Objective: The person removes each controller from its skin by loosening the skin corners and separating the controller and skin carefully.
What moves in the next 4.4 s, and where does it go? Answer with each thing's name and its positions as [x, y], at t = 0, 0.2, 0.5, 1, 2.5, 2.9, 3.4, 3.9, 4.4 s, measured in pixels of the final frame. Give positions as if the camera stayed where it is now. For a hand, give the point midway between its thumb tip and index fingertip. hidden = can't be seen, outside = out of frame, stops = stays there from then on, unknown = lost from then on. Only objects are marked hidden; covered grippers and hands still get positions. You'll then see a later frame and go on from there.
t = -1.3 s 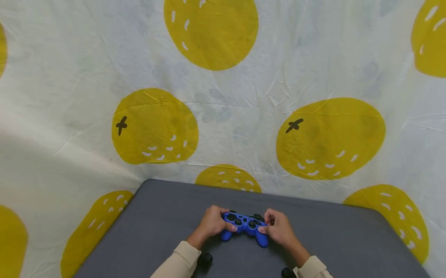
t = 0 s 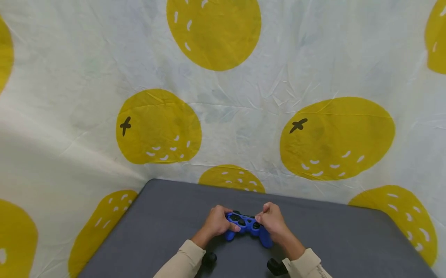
left hand: [242, 222] [242, 221] [241, 221] [241, 221] [240, 223] [241, 225] [240, 226] [239, 231] [236, 233]
right hand: [266, 218] [267, 224] [265, 226] [253, 218] [266, 231] [269, 238] [267, 243] [269, 244] [267, 240]

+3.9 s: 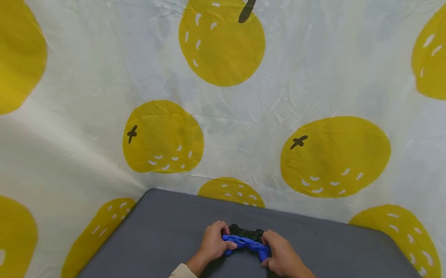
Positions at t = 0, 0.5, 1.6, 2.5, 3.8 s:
right hand: [268, 259] [266, 256] [263, 247] [266, 248] [266, 250]

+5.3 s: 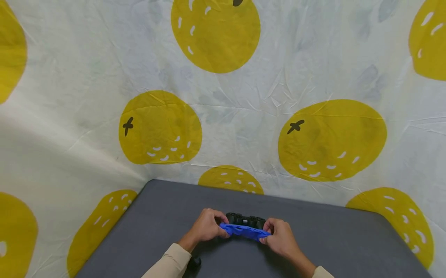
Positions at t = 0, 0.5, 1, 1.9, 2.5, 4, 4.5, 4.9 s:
black game controller: [245, 222] [245, 218] [256, 225] stops
left hand: [234, 233] [233, 233] [232, 236] [236, 233] [241, 231] [241, 219] [242, 219] [241, 213]
right hand: [267, 239] [268, 239] [270, 240] [264, 238] [263, 229] [262, 219] [269, 224] [266, 225]

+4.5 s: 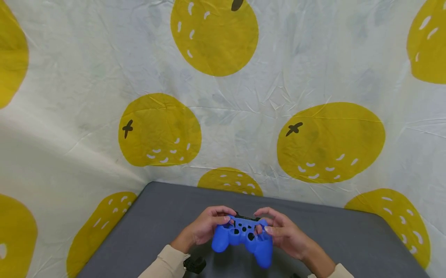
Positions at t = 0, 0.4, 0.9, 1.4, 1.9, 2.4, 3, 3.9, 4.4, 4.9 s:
blue silicone controller skin: [243, 235] [242, 231] [245, 226] [248, 218] [255, 215] [263, 216] [273, 216] [289, 217] [295, 221] [298, 225]
left hand: [239, 218] [238, 213] [235, 219] [238, 210] [245, 207] [253, 207] [263, 208] [279, 211] [283, 215] [286, 218]
right hand: [265, 223] [263, 225] [269, 221] [273, 214] [279, 211] [287, 211] [297, 211] [314, 214] [319, 218] [322, 222]

